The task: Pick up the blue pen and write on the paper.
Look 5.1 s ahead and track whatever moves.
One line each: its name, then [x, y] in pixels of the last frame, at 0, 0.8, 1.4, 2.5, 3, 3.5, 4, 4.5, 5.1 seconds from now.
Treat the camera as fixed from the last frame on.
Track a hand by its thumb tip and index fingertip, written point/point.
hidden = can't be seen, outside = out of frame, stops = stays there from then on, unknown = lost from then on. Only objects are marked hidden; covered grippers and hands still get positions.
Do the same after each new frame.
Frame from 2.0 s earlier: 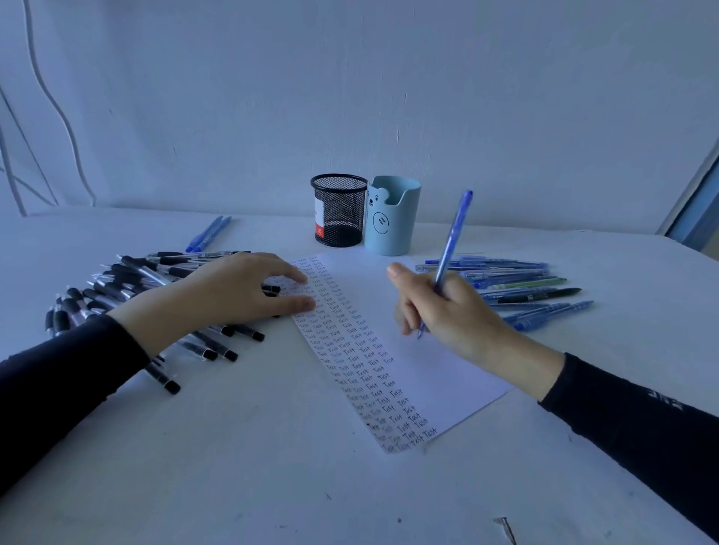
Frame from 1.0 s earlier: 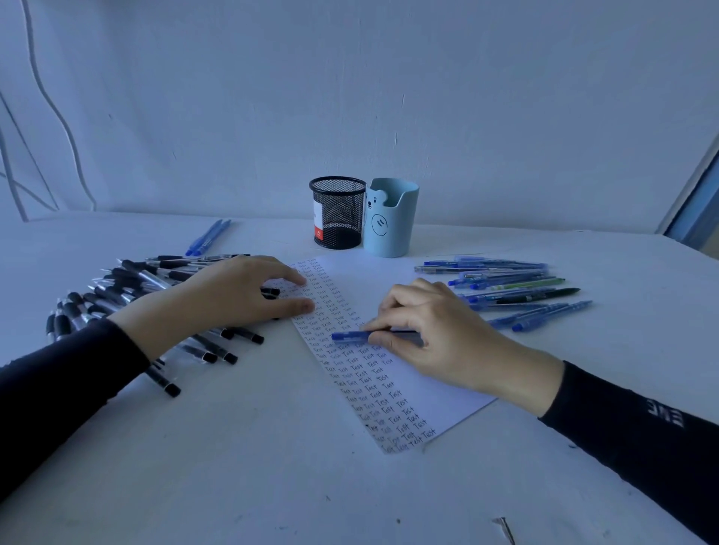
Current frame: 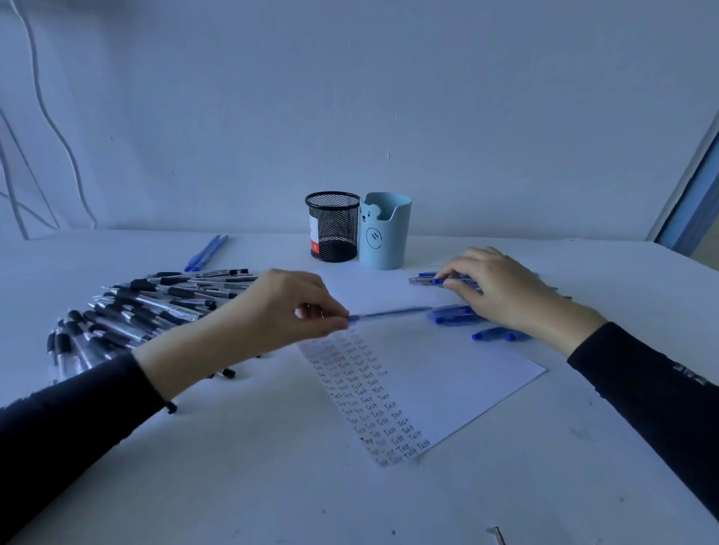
blue retractable pen: [372, 316] [219, 245] [218, 254] stops
blue pen with shiny label: [465, 278] [440, 278] [427, 307] [417, 312] [416, 312] [418, 312] [419, 310] [422, 277] [403, 316]
left hand: [345, 328]/[347, 316] [214, 261]/[198, 265] [325, 305]/[313, 290] [328, 313]/[318, 294] [326, 313]/[317, 293] [328, 314]/[316, 295] [330, 315]/[317, 295] [328, 312]/[319, 295] [310, 303]/[305, 294]
right hand: [446, 277]/[437, 277] [396, 285]/[383, 269] [380, 312]/[380, 331] [366, 334]/[401, 360] [369, 339]/[402, 359] [371, 337]/[403, 356] [375, 337]/[405, 357] [410, 261]/[390, 273] [384, 320]/[376, 318]

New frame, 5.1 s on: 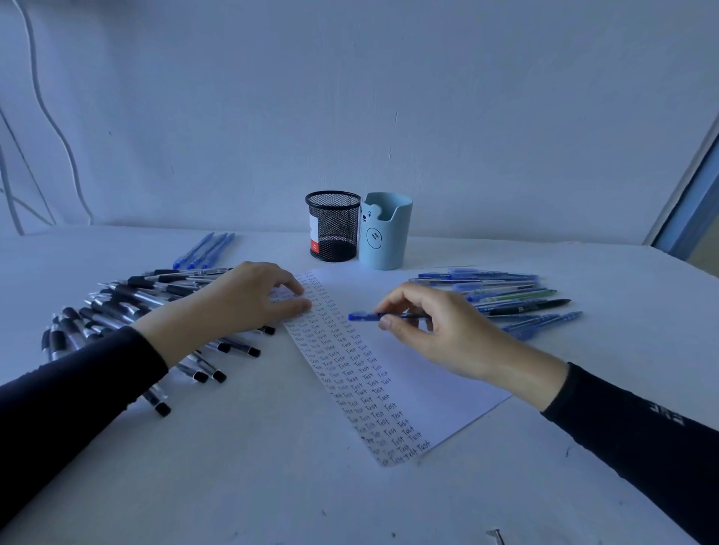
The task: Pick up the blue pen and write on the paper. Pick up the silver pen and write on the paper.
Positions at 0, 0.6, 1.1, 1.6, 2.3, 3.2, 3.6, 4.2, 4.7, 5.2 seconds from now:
blue pen with shiny label: [404, 317] [386, 337] [390, 332] [242, 199] [222, 243] [222, 251] stops
silver pen: [454, 282] [454, 282] [459, 282] [444, 270] [411, 313] [461, 304] [439, 311] [427, 319] stops
clear gray pen cap: [421, 281] [421, 281] [425, 282] [412, 261] [373, 311] [351, 330] stops
left hand: [309, 302]/[304, 293] [310, 303]/[306, 293] [362, 343]/[359, 328] [236, 206]/[230, 214] [219, 259]/[207, 267] [326, 318]/[322, 295] stops
right hand: [384, 321]/[377, 318] [376, 332]/[362, 324] [443, 279]/[437, 270] [427, 268]/[420, 265] [386, 311]/[370, 298] [398, 282]/[405, 297] [367, 336]/[409, 359] [366, 349]/[406, 372] [369, 354]/[403, 378] [374, 357]/[410, 372]

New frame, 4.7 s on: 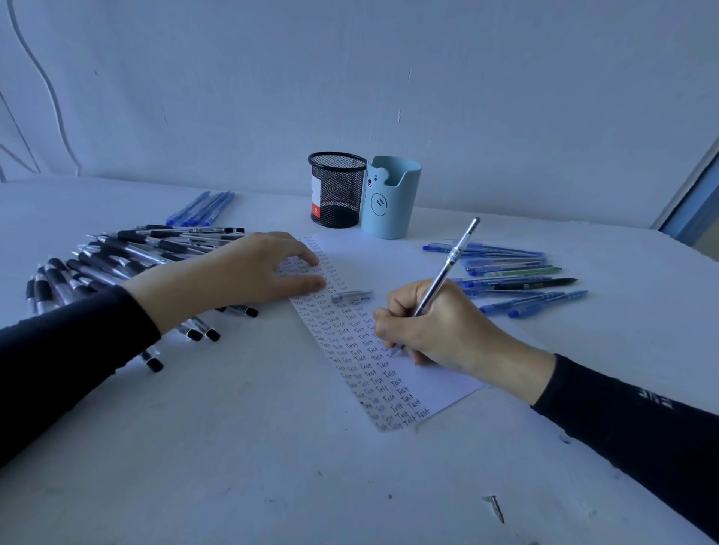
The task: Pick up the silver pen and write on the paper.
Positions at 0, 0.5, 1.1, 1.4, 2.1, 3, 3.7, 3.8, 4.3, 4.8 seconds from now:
silver pen: [435, 285] [436, 285] [436, 283] [455, 276] [434, 242] [375, 298] [442, 234] [450, 239] [439, 328] [418, 342]
clear gray pen cap: [352, 297] [352, 297] [352, 297] [352, 297] [352, 297] [335, 297] [436, 181] [454, 181] [420, 274] [381, 303]
left hand: [323, 282]/[323, 263] [328, 283]/[323, 263] [324, 282]/[323, 264] [325, 282]/[322, 264] [326, 280]/[322, 264] [326, 281]/[321, 265] [327, 280]/[321, 266] [327, 280]/[321, 266] [326, 282]/[322, 266] [352, 288]/[365, 267]
right hand: [370, 321]/[405, 346] [375, 324]/[413, 340] [375, 319]/[409, 336] [371, 285]/[401, 314] [436, 240]/[420, 207] [392, 297]/[343, 280] [447, 224]/[430, 217] [475, 181]/[446, 218] [406, 243]/[390, 254] [443, 268]/[440, 274]

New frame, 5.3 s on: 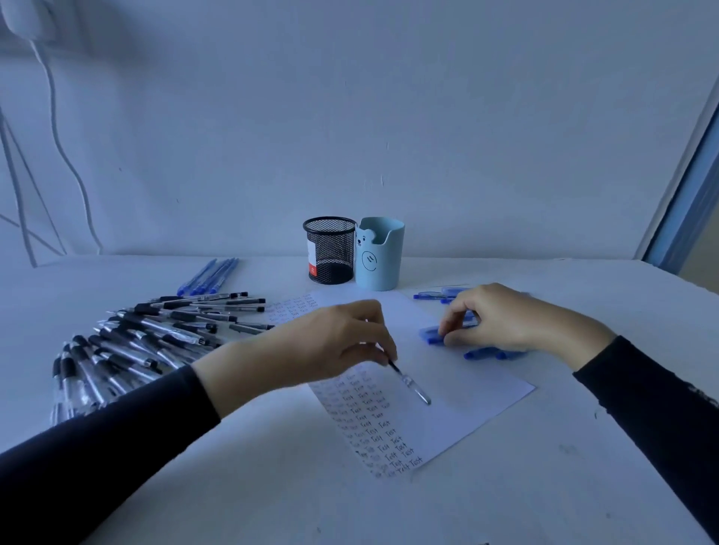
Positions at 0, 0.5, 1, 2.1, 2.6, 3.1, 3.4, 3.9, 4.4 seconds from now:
silver pen: [390, 362] [236, 271] [251, 284] [224, 269] [225, 272] stops
blue pen with wide clip: [465, 330] [426, 340] [419, 344] [418, 298] [444, 294] [441, 343] [435, 340] [427, 343] [428, 341]
left hand: [385, 358]/[395, 355] [229, 262]/[237, 270] [261, 278]/[234, 284] [220, 284]/[212, 285] [258, 280]/[254, 273] [323, 353]/[329, 334] [327, 369]/[334, 337] stops
right hand: [442, 338]/[441, 338] [392, 344]/[387, 344] [395, 348]/[376, 341] [385, 291]/[398, 312] [408, 257]/[380, 283] [378, 343]/[372, 365] [365, 361]/[399, 390] [368, 377]/[407, 391] [372, 378]/[410, 389]

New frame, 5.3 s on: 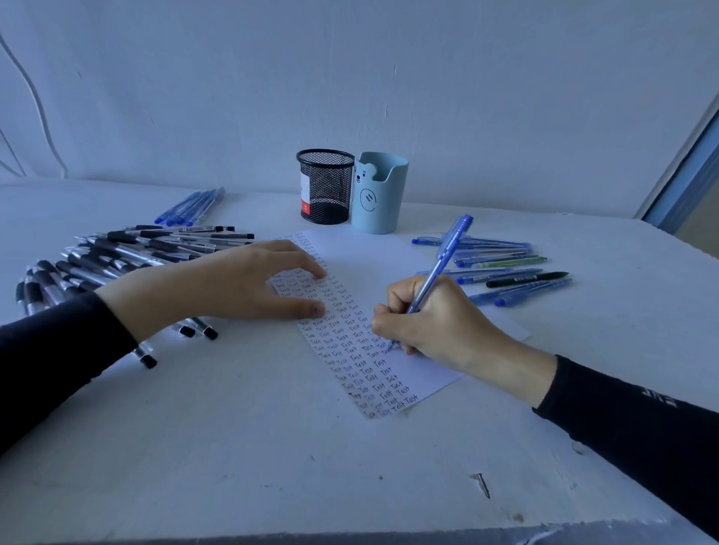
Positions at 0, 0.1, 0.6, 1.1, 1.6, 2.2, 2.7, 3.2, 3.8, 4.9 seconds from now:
blue pen with wide clip: [430, 281] [431, 279] [444, 235] [407, 289] [395, 308] [354, 259] [216, 213] [212, 201] [220, 206] [220, 206]
light blue translucent pen: hidden hidden hidden hidden hidden [464, 268] [415, 278] [416, 282] [446, 275] [438, 287]
light blue pen cap: hidden hidden hidden hidden hidden [431, 269] [377, 277] [378, 279] [369, 281] [369, 281]
left hand: [319, 309]/[330, 278] [320, 310]/[329, 279] [319, 311]/[332, 277] [314, 296]/[317, 271] [316, 293]/[320, 271] [318, 253]/[320, 249] [211, 196]/[193, 219] [212, 219]/[192, 224] [321, 276]/[313, 264] [325, 296]/[316, 262]
right hand: [370, 317]/[409, 331] [372, 317]/[409, 329] [430, 220]/[412, 239] [382, 294]/[388, 291] [416, 271]/[403, 257] [449, 265]/[445, 268] [400, 282]/[398, 277] [392, 281]/[375, 267] [422, 268]/[415, 259] [375, 314]/[418, 326]

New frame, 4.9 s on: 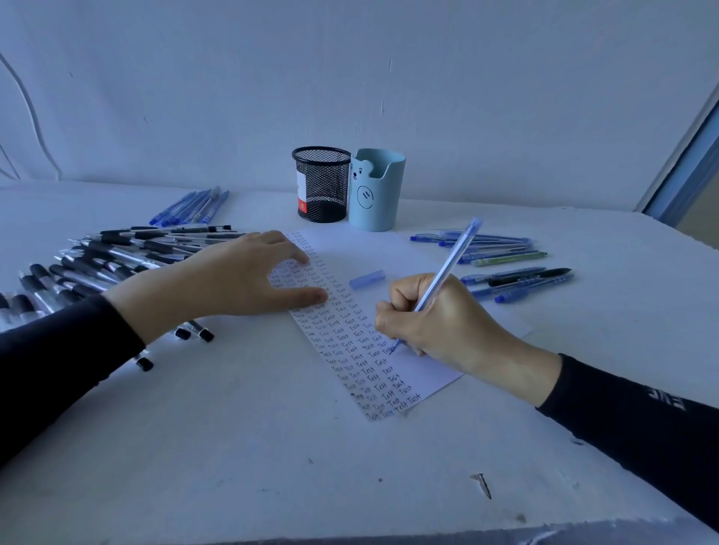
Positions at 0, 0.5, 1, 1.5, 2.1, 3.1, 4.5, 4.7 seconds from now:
light blue translucent pen: [436, 284] [434, 285] [437, 283] [437, 282] [459, 270] [422, 265] [412, 276] [402, 287]
light blue pen cap: [367, 280] [367, 280] [367, 280] [367, 280] [367, 280] [367, 280] [374, 284] [365, 294]
right hand: [373, 312]/[416, 324] [373, 317]/[416, 330] [375, 316]/[420, 327] [378, 316]/[419, 324] [395, 264]/[400, 253] [420, 267]/[396, 265] [379, 288]/[368, 271] [398, 274]/[378, 252]

